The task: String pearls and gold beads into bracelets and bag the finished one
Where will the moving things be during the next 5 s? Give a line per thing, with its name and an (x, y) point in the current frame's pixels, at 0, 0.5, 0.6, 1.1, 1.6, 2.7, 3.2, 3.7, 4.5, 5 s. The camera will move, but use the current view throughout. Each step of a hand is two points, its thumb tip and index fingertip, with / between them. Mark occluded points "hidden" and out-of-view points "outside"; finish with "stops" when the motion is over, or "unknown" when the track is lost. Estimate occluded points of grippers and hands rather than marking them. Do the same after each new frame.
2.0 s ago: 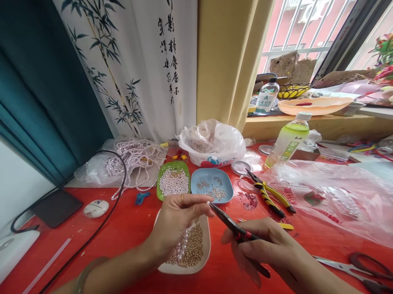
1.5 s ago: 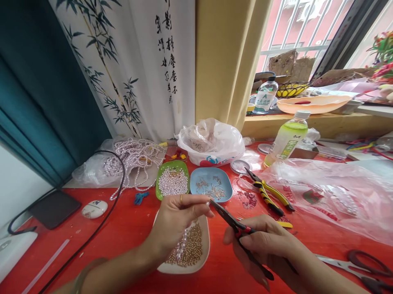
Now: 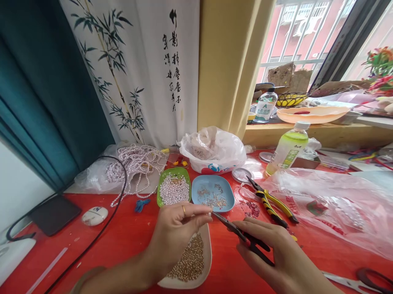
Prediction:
black-handled pliers: (244, 237) (244, 237) (245, 237) (247, 237) (247, 238) (246, 244) (243, 245) (247, 233) (245, 237) (244, 240)
pearl and gold bead bracelet: hidden hidden hidden (186, 226) (193, 242) (201, 242) (202, 236) (199, 235) (212, 256) (225, 269)
left hand: (211, 215)/(213, 211) (209, 215)/(215, 211) (210, 216)/(214, 211) (200, 212)/(214, 209) (212, 216)/(219, 216) (214, 227)/(216, 224) (211, 225)/(216, 224) (208, 203)/(212, 206) (216, 251)/(233, 215) outside
right hand: (237, 241)/(234, 252) (236, 241)/(230, 249) (236, 240)/(231, 252) (240, 239)/(238, 254) (243, 241)/(236, 252) (251, 246)/(231, 238) (248, 248)/(232, 250) (250, 239)/(236, 238) (223, 244)/(205, 224) outside

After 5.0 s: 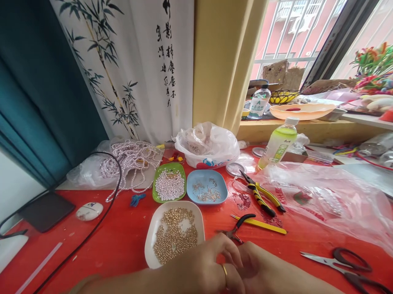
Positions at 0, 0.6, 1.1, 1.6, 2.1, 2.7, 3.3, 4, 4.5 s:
pearl and gold bead bracelet: (216, 252) (229, 266) (221, 256) (219, 251) (217, 247) (217, 248) (219, 254) (219, 257) (218, 257)
thin metal pin: hidden hidden hidden hidden hidden hidden hidden (212, 181) (213, 168)
left hand: (227, 290)/(246, 275) (224, 244)/(221, 250) (221, 246)/(221, 241) (212, 233)/(216, 233) (210, 233)/(214, 234) (204, 231)/(213, 233) (206, 235)/(216, 238) (211, 237)/(216, 240) (215, 228)/(215, 229)
right hand: outside (218, 248)/(223, 261) unknown

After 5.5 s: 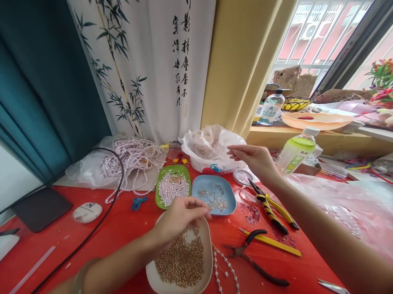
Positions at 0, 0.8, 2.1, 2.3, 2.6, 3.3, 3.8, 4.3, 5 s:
single pearl bead: hidden hidden hidden (194, 195) (225, 216) (226, 217) (228, 220) (230, 222) hidden
thin metal pin: (228, 148) (226, 195) (223, 208) (225, 207) (233, 220) (233, 220) (235, 222) (231, 223) hidden
left hand: (211, 209)/(210, 210) (211, 197)/(213, 198) (178, 200)/(180, 201) (195, 199)/(194, 198) (228, 218)/(224, 214) (228, 217)/(224, 214) (231, 220)/(225, 216) (233, 223)/(225, 218) (231, 225)/(235, 217)
right hand: (234, 150)/(227, 147) (232, 198)/(225, 195) (225, 209)/(226, 210) (227, 208)/(228, 210) (241, 220)/(238, 228) (243, 220)/(239, 228) (244, 223)/(240, 230) (234, 226)/(236, 235) (240, 221)/(229, 214)

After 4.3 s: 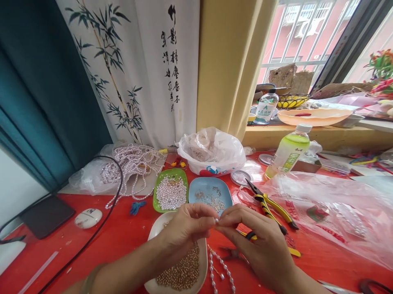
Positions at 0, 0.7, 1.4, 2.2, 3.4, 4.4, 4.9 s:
pearl and gold bead bracelet: (222, 272) (222, 272) (223, 279) (225, 278) (178, 253) (189, 248) hidden
thin metal pin: (218, 221) hidden hidden hidden (206, 228) (208, 236) (208, 233)
left hand: (219, 221)/(214, 217) (220, 224)/(226, 216) (212, 237)/(209, 251) (225, 254)/(224, 249) (211, 221)/(208, 228) (208, 234)/(214, 235) (202, 227)/(205, 232)
right hand: (220, 224)/(221, 233) (229, 219)/(219, 213) outside outside (205, 229)/(203, 235) (206, 236)/(207, 241) (208, 232)/(212, 237)

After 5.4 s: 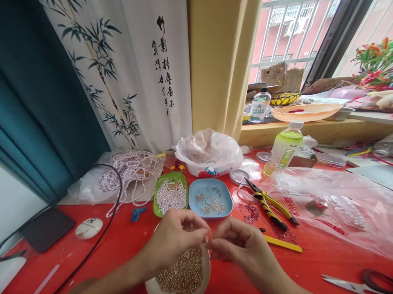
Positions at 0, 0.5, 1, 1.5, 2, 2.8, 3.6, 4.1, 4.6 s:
black-handled pliers: (242, 256) (242, 256) (242, 256) hidden hidden (249, 239) (224, 220) (222, 219) (224, 222)
pearl and gold bead bracelet: hidden hidden (177, 271) hidden hidden (179, 254) (178, 230) hidden hidden
thin metal pin: (209, 235) (211, 231) (214, 233) (216, 235) (217, 236) (204, 214) (197, 196) (196, 197) (196, 200)
left hand: (206, 233)/(208, 235) (210, 229)/(212, 229) (214, 229)/(216, 228) (215, 237)/(222, 236) (217, 239)/(221, 238) (203, 216)/(204, 212) (192, 203)/(197, 199) (192, 203)/(198, 201) (192, 208)/(201, 201)
right hand: (207, 242)/(216, 244) (210, 234)/(216, 241) (212, 234)/(219, 233) (214, 232)/(217, 229) (214, 224)/(220, 237) (252, 247)/(242, 226) (221, 225)/(213, 229) stops

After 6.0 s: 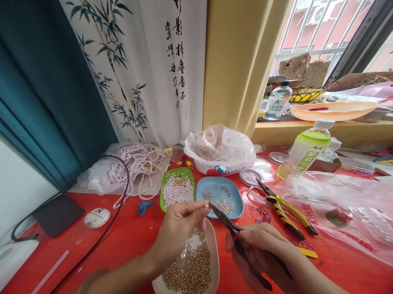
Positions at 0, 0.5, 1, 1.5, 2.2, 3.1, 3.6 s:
left hand: (209, 206)/(207, 227) (208, 208)/(213, 217) (199, 209)/(210, 209) (206, 211)/(212, 208) (205, 208)/(210, 206) (205, 211)/(212, 208) (207, 212)/(210, 211)
right hand: (242, 227)/(233, 258) (242, 238)/(228, 224) (247, 234)/(235, 219) (245, 234)/(234, 218) (244, 234)/(234, 217) (246, 235)/(235, 221) (248, 238)/(237, 224)

